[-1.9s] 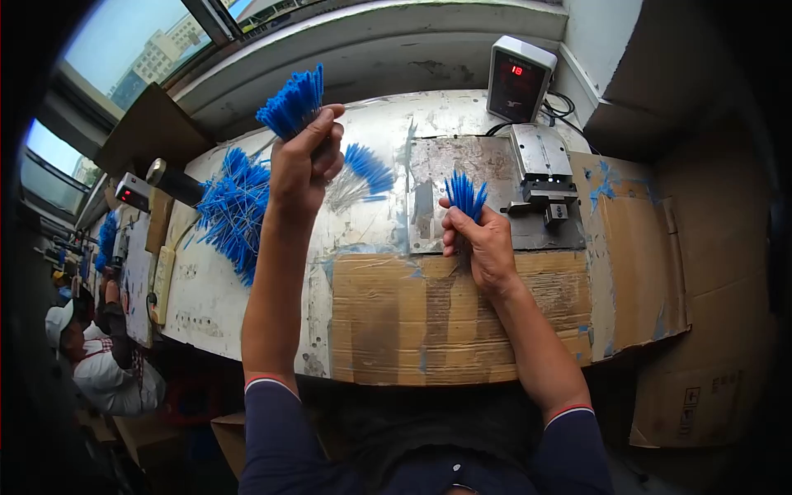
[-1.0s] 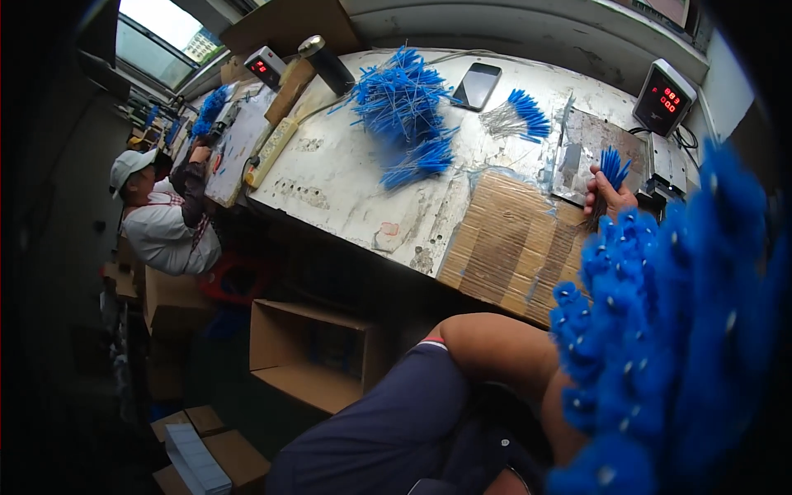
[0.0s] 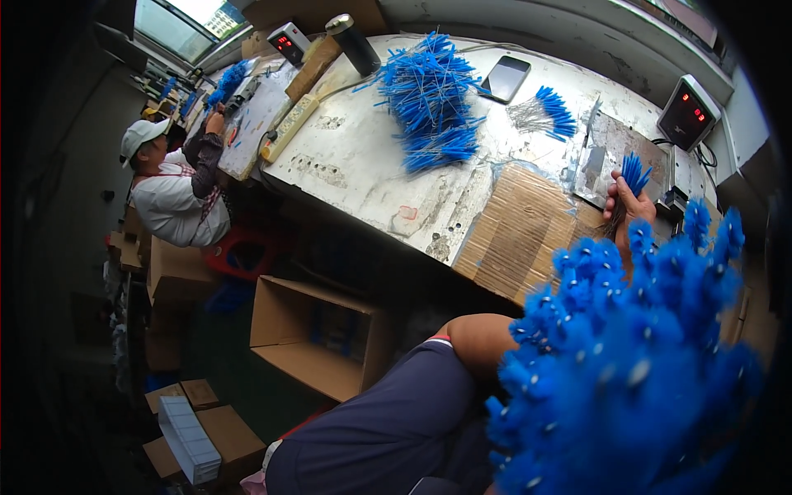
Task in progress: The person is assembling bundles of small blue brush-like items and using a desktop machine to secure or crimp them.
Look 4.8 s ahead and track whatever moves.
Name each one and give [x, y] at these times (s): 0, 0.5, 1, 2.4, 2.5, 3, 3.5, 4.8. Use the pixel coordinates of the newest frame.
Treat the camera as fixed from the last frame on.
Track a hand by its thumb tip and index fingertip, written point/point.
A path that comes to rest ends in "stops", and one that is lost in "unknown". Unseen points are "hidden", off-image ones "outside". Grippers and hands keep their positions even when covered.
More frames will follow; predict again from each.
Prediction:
large bundle of blue wire brushes: [625, 371] [575, 234] [600, 145] [639, 175] [624, 174] [629, 156] [637, 171] [654, 187]
small bundle of blue wire brushes: [629, 186] [635, 189] [628, 188] [666, 238] [659, 240] [687, 261] [685, 254] [685, 261]
left hand: [676, 404]/[651, 460] [599, 277]/[624, 310] [619, 165]/[617, 163] [653, 192]/[653, 194] [644, 192]/[645, 196] [648, 172]/[647, 173] [647, 182]/[650, 176] [647, 190]/[647, 188]
right hand: [621, 180]/[615, 175] [624, 185]/[617, 178] [616, 185]/[609, 181] [652, 232]/[654, 227] [639, 233]/[642, 230] [666, 255]/[671, 256] stops

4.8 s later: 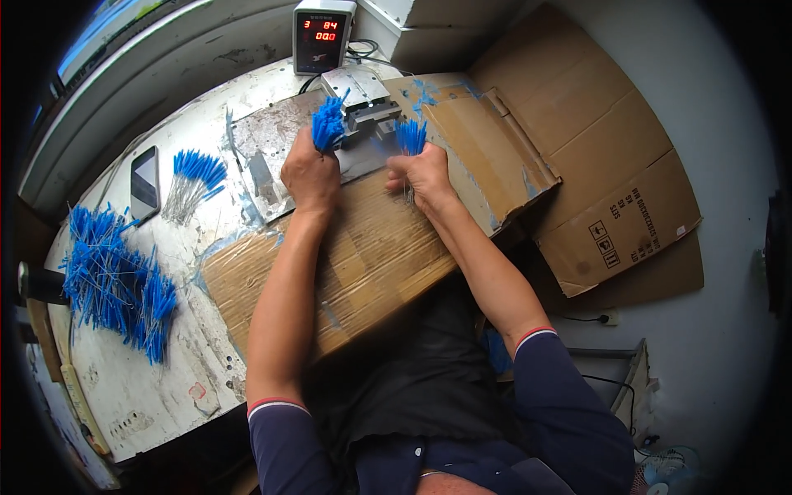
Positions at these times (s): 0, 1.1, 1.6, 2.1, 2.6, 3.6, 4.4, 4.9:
large bundle of blue wire brushes: [327, 129] [352, 137] [360, 140] [341, 127] [334, 123] [309, 126] [358, 131] [363, 141]
left hand: [323, 139]/[322, 137] [333, 152]/[338, 142] [337, 157]/[341, 145] [337, 136]/[333, 128] [348, 128]/[343, 128] [323, 124]/[322, 124] [337, 146]/[338, 136] [340, 156]/[342, 147]
right hand: [390, 157]/[399, 153] [397, 143]/[400, 145] [400, 151]/[400, 149] [384, 151]/[388, 150] [404, 146]/[402, 147] [389, 147]/[394, 146] [397, 144]/[403, 144] [397, 160]/[402, 157]

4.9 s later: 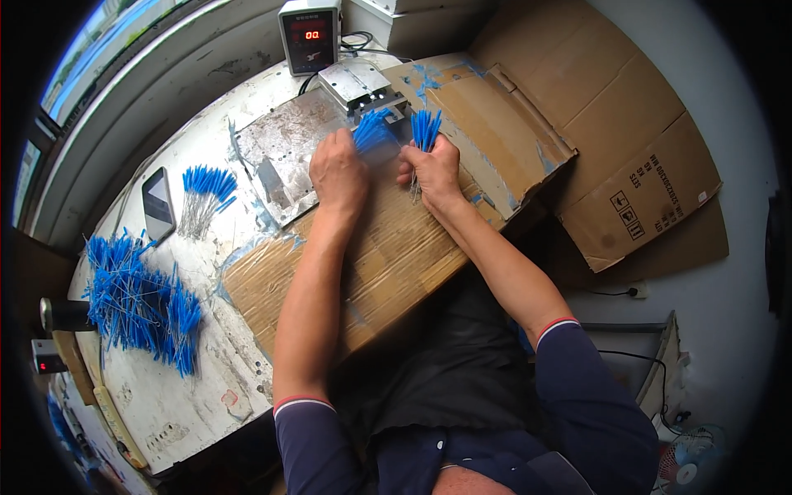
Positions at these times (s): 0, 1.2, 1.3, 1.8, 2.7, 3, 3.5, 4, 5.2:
large bundle of blue wire brushes: [368, 134] [331, 123] [333, 123] [333, 123] [367, 132] [368, 133] [336, 121] [336, 118] [362, 131]
small bundle of blue wire brushes: [423, 140] [418, 130] [420, 133] [419, 131] [425, 136] [422, 141] [412, 132] [408, 123] [412, 131]
left hand: [347, 152]/[347, 142] [326, 139]/[321, 131] [329, 141]/[324, 133] [328, 142]/[322, 132] [346, 148]/[346, 140] [349, 151]/[349, 139] [336, 135]/[328, 130] [333, 136]/[327, 132] [343, 146]/[344, 141]
right hand: [404, 148]/[409, 144] [398, 136]/[402, 137] [399, 138]/[404, 139] [394, 137]/[403, 136] [406, 135]/[408, 133] [403, 144]/[409, 142] [394, 141]/[400, 139] [391, 130]/[396, 134] [392, 141]/[399, 139]

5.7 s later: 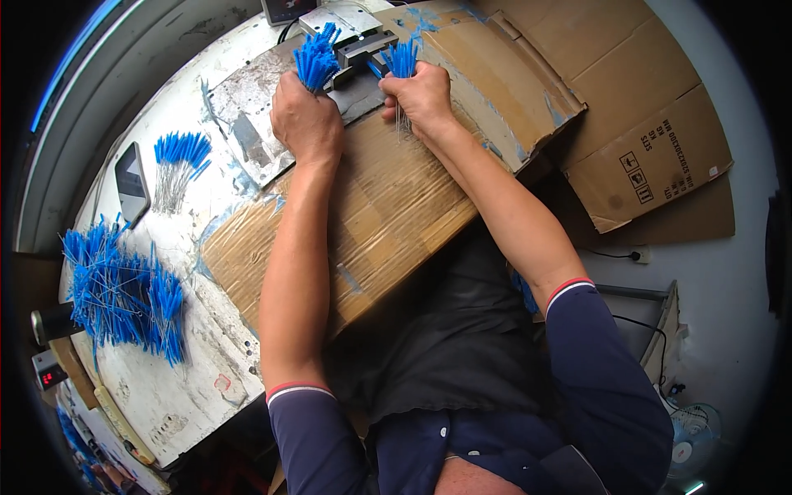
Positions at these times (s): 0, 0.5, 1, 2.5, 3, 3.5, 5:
large bundle of blue wire brushes: [314, 64] [331, 65] [349, 73] [354, 75] [343, 70] [326, 68] [350, 54]
small bundle of blue wire brushes: [402, 71] [409, 67] [409, 81] [410, 75] [408, 78] [402, 70] [447, 69]
left hand: [307, 91]/[304, 84] [320, 86]/[314, 76] [330, 94]/[329, 81] [333, 94]/[332, 82] [328, 92]/[325, 80] [314, 89]/[309, 75] [341, 70]/[327, 60]
right hand: [380, 82]/[389, 80] [384, 74]/[392, 76] [389, 86]/[395, 82] [394, 77]/[401, 82] [387, 89]/[396, 85] [381, 85]/[391, 81] [427, 72]/[429, 71]

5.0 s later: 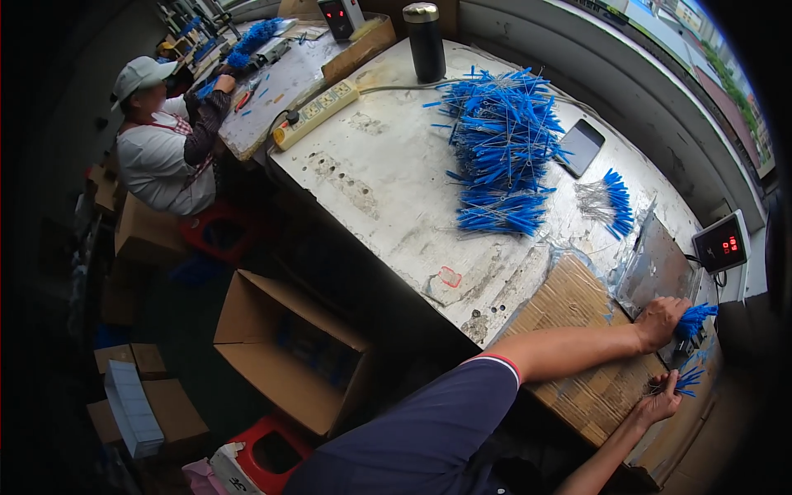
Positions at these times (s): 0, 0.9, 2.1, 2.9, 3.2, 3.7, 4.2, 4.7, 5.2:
large bundle of blue wire brushes: [688, 323] [688, 304] [677, 286] [679, 328] [683, 343] [694, 332] [695, 310] [694, 334] [693, 305]
small bundle of blue wire brushes: [679, 385] [679, 379] [680, 361] [679, 369] [686, 375] [685, 364] [691, 385] [681, 360] [689, 374]
left hand: [677, 319]/[684, 308] [680, 311]/[679, 295] [675, 296]/[677, 287] [664, 320]/[670, 316] [672, 336]/[673, 327] [683, 330]/[686, 319] [686, 318]/[686, 306] [683, 343]/[683, 324] [683, 314]/[687, 300]
right hand: [676, 372]/[676, 373] [675, 366]/[674, 372] [672, 352]/[673, 357] [675, 359]/[677, 360] [682, 368]/[681, 368] [675, 361]/[679, 357] [686, 371]/[684, 368] [674, 360]/[676, 352] [682, 368]/[683, 368]

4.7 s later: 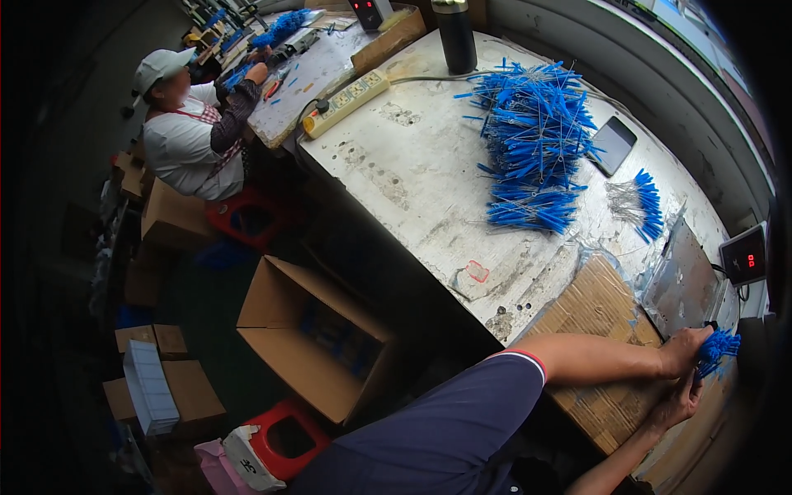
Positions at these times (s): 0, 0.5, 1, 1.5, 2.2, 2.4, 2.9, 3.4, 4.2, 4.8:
large bundle of blue wire brushes: [714, 349] [716, 318] [716, 315] [715, 311] [714, 309] [719, 318] [703, 296] [702, 294] [703, 333] [702, 364]
small bundle of blue wire brushes: [699, 375] [705, 390] [706, 388] [705, 386] [705, 380] [706, 391] [701, 382] [702, 376] [703, 381] [703, 403]
left hand: [702, 357]/[705, 337] [706, 326]/[710, 312] [703, 327]/[705, 309] [699, 319]/[703, 307] [698, 319]/[701, 304] [702, 325]/[706, 310] [703, 312]/[703, 308] [700, 310]/[700, 306] [689, 329]/[697, 324] [691, 355]/[695, 346]
right hand: [692, 374]/[695, 366] [699, 384]/[700, 383] [696, 385]/[700, 381] [695, 382]/[698, 380] [693, 378]/[697, 376] [695, 387]/[698, 386] [687, 373]/[691, 379] [689, 367]/[690, 370] [699, 376]/[697, 379] [700, 391]/[701, 389]

